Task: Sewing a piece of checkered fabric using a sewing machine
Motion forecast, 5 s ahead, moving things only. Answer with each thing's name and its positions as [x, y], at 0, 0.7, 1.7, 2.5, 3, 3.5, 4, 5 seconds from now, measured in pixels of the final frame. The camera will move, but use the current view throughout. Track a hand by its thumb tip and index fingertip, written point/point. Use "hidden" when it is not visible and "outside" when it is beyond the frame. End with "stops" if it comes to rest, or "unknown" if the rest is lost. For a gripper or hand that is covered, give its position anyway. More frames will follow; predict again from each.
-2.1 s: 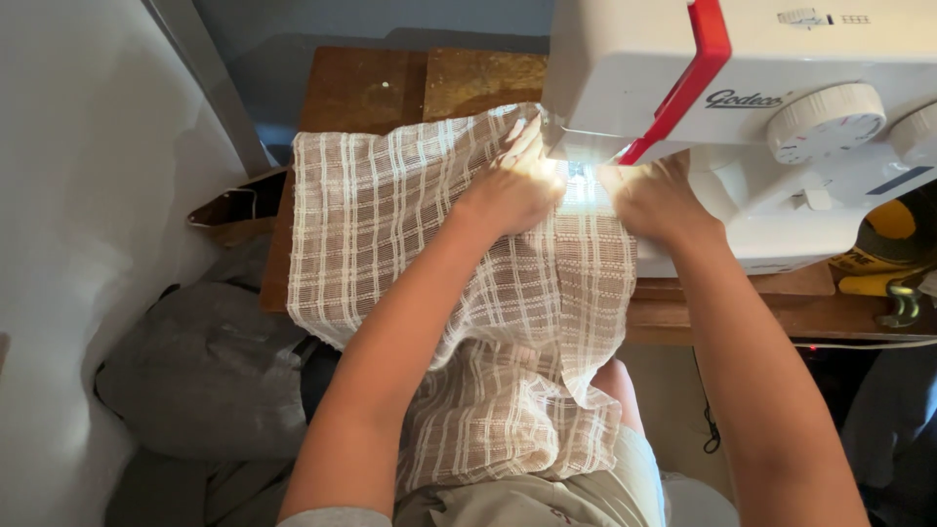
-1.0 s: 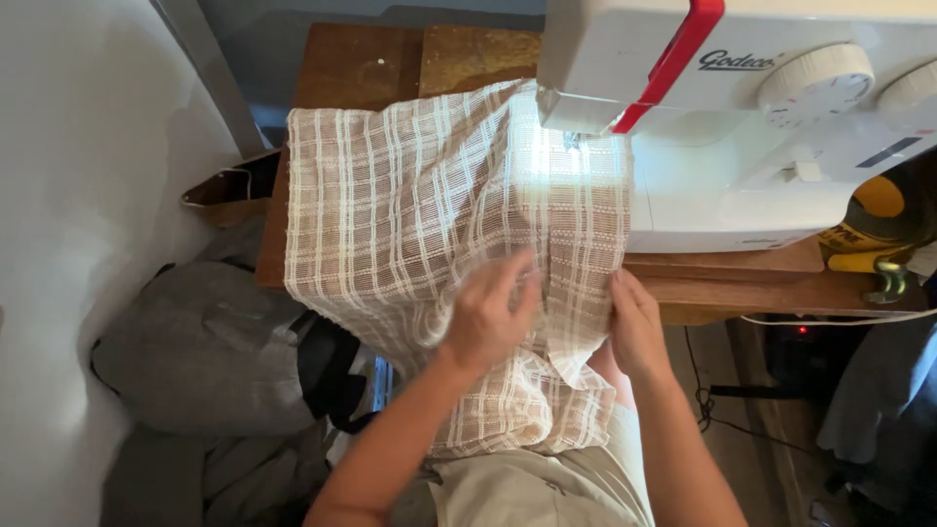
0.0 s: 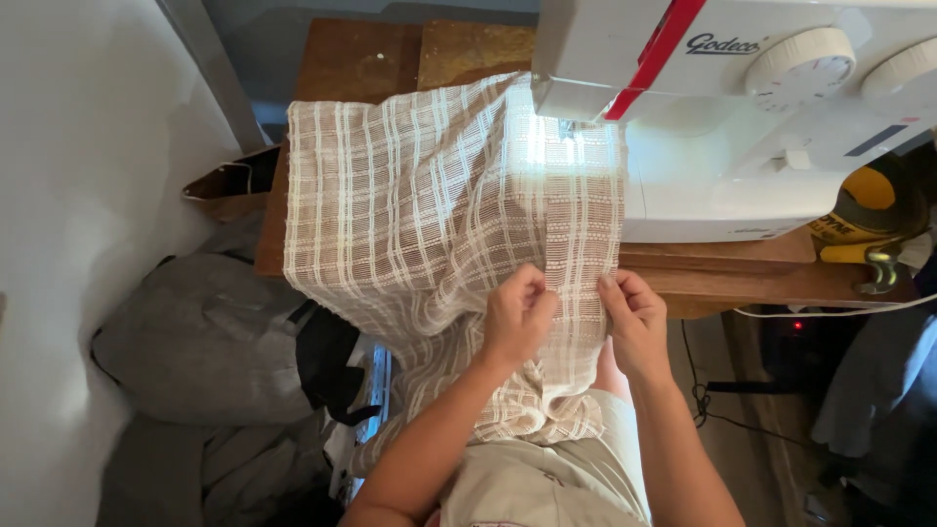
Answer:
beige and white checkered fabric: [457, 252] [460, 252] [462, 246] [454, 230] [449, 235] [448, 234] [447, 233] [456, 235]
left hand: [548, 296]/[547, 296] [550, 277]/[546, 293] [415, 208]/[404, 213] [566, 175]/[557, 171] [555, 189]/[546, 180] [552, 186]/[539, 182] [557, 173]/[533, 198] [534, 169]/[520, 173]
right hand: [603, 278]/[593, 281] [619, 226]/[605, 229] [570, 217]/[576, 180] [558, 227]/[573, 185] [559, 226]/[578, 178] [571, 198]/[587, 156] [577, 183]/[592, 154] [594, 167]/[597, 154]

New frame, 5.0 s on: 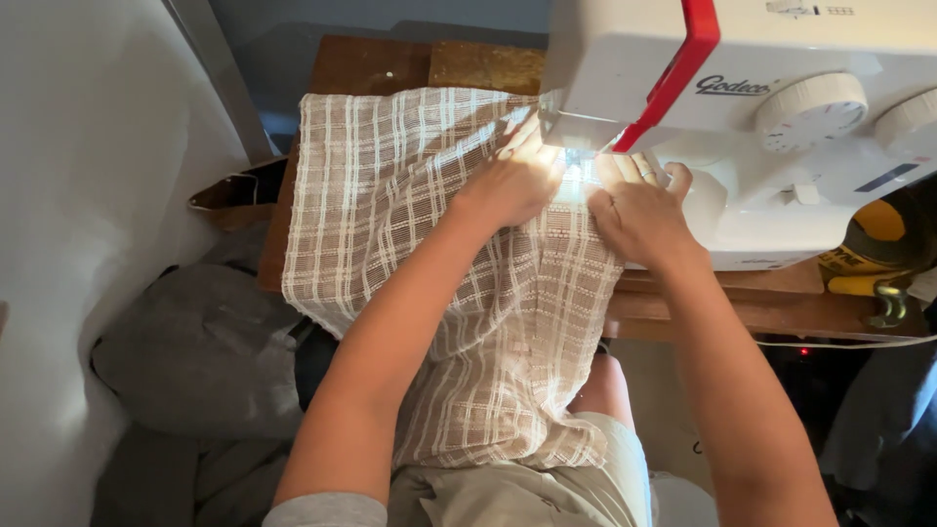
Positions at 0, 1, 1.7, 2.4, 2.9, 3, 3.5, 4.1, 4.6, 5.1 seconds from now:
left hand: [542, 193]/[528, 196] [510, 152]/[537, 128] [551, 220]/[550, 188] [570, 228]/[552, 207] [563, 219]/[548, 191] [564, 216]/[547, 190] [567, 197]/[544, 168] [580, 200]/[534, 122] [583, 232]/[549, 169] [573, 254]/[552, 195]
right hand: [603, 193]/[606, 179] [612, 168]/[629, 193] [593, 196]/[589, 188] [595, 212]/[595, 186] [585, 215]/[594, 177] [589, 212]/[597, 174] [592, 201]/[599, 161] [590, 189]/[604, 186] [588, 203]/[588, 188] [604, 223]/[609, 204]

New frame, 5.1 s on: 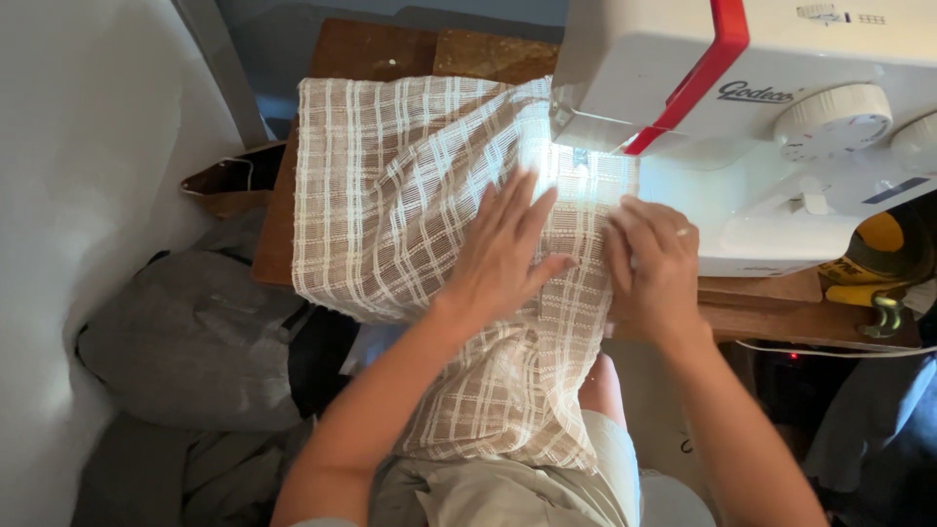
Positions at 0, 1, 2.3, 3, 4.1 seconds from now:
beige and white checkered fabric: [463, 249] [468, 254] [467, 240] [458, 232] [462, 225]
left hand: [576, 256]/[556, 195] [567, 303]/[560, 311] [580, 215]/[553, 193] [589, 241]/[547, 175] [598, 222]/[546, 163]
right hand: [608, 224]/[613, 206] [623, 237]/[616, 223] [588, 221]/[612, 170] [598, 194]/[611, 157] [615, 171]/[612, 169]

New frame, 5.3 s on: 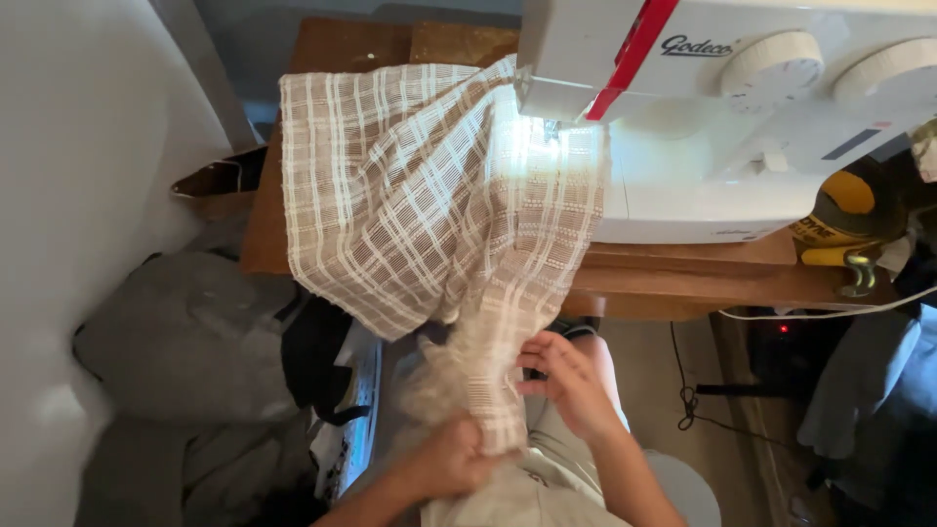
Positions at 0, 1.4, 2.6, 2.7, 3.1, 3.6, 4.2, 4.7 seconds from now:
beige and white checkered fabric: [457, 220] [433, 221] [456, 276] [453, 267] [451, 256] [444, 246] [447, 225] [450, 228]
left hand: [499, 456]/[485, 455] [203, 115]/[193, 112] [466, 428]/[462, 392] [420, 345]/[405, 324] [297, 280]/[243, 270] [341, 172]/[289, 149] [396, 114]/[389, 82] [576, 276]/[565, 285]
right hand: [549, 349]/[529, 341] [589, 291]/[583, 294] [609, 405]/[595, 393] [569, 446]/[559, 415] [576, 381]/[591, 377] [595, 245]/[597, 239] [579, 267]/[579, 269] [604, 258]/[591, 260]

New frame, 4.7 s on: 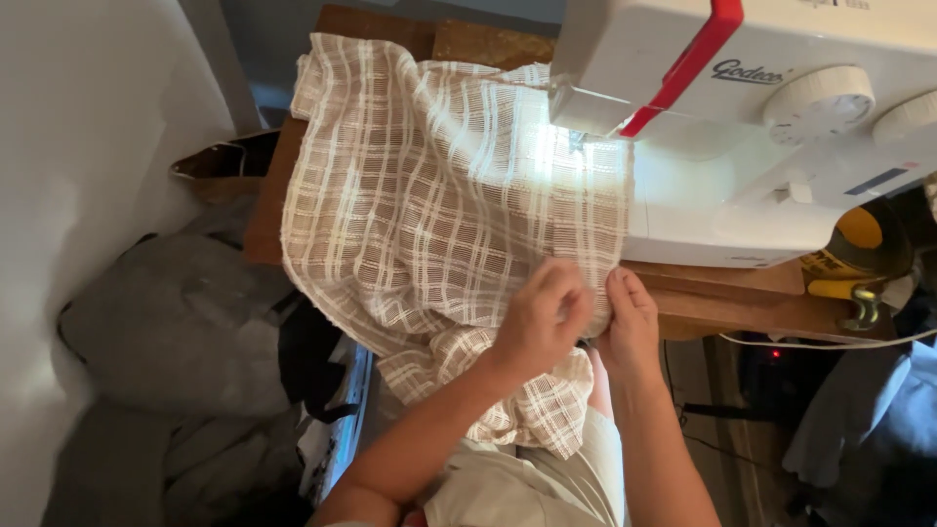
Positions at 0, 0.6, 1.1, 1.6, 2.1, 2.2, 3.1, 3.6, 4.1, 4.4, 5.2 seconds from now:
left hand: [589, 293]/[577, 301] [573, 263]/[529, 229] [558, 244]/[563, 233] [567, 253]/[544, 223] [588, 263]/[587, 250] [578, 260]/[576, 252] [562, 237]/[558, 226] [570, 192]/[558, 175] [557, 197]/[547, 177] [557, 195]/[543, 183] [559, 181]/[538, 178]
right hand: [615, 275]/[601, 276] [619, 257]/[589, 256] [620, 242]/[611, 246] [620, 239]/[605, 246] [616, 243]/[606, 253] [614, 243]/[604, 254] [623, 231]/[607, 246] [620, 213]/[624, 197] [582, 203]/[590, 180] [581, 198]/[593, 197] [592, 184]/[605, 149]

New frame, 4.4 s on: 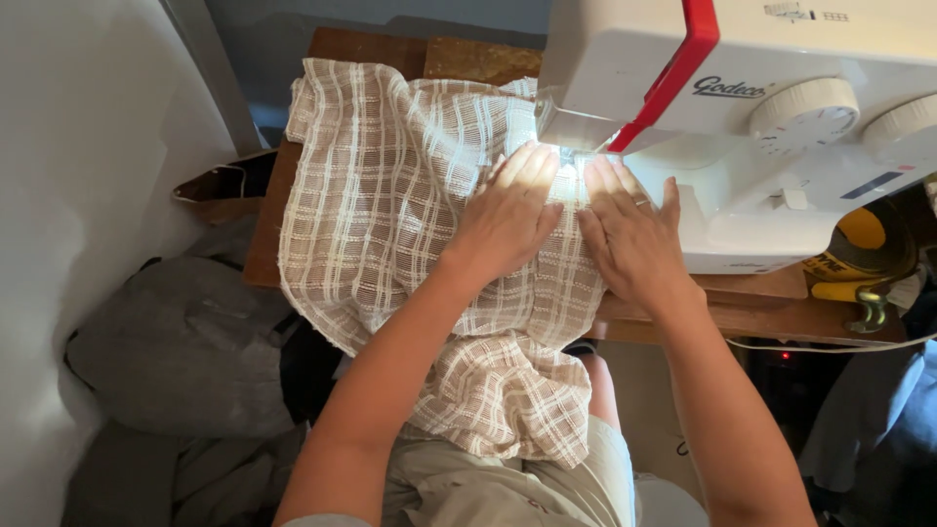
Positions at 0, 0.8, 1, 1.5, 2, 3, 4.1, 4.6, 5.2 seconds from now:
left hand: [551, 209]/[538, 197] [552, 195]/[532, 192] [548, 190]/[548, 148] [546, 181]/[544, 147] [544, 176]/[537, 157] [553, 217]/[540, 213] [602, 278]/[606, 269] [566, 285]/[560, 251] [569, 224]/[554, 221]
right hand: [574, 213]/[588, 210] [587, 197]/[599, 161] [590, 192]/[597, 160] [599, 183]/[598, 172] [596, 171]/[601, 193] [582, 212]/[589, 187] [600, 227]/[590, 182] [601, 223]/[591, 189] [589, 226]/[590, 184]

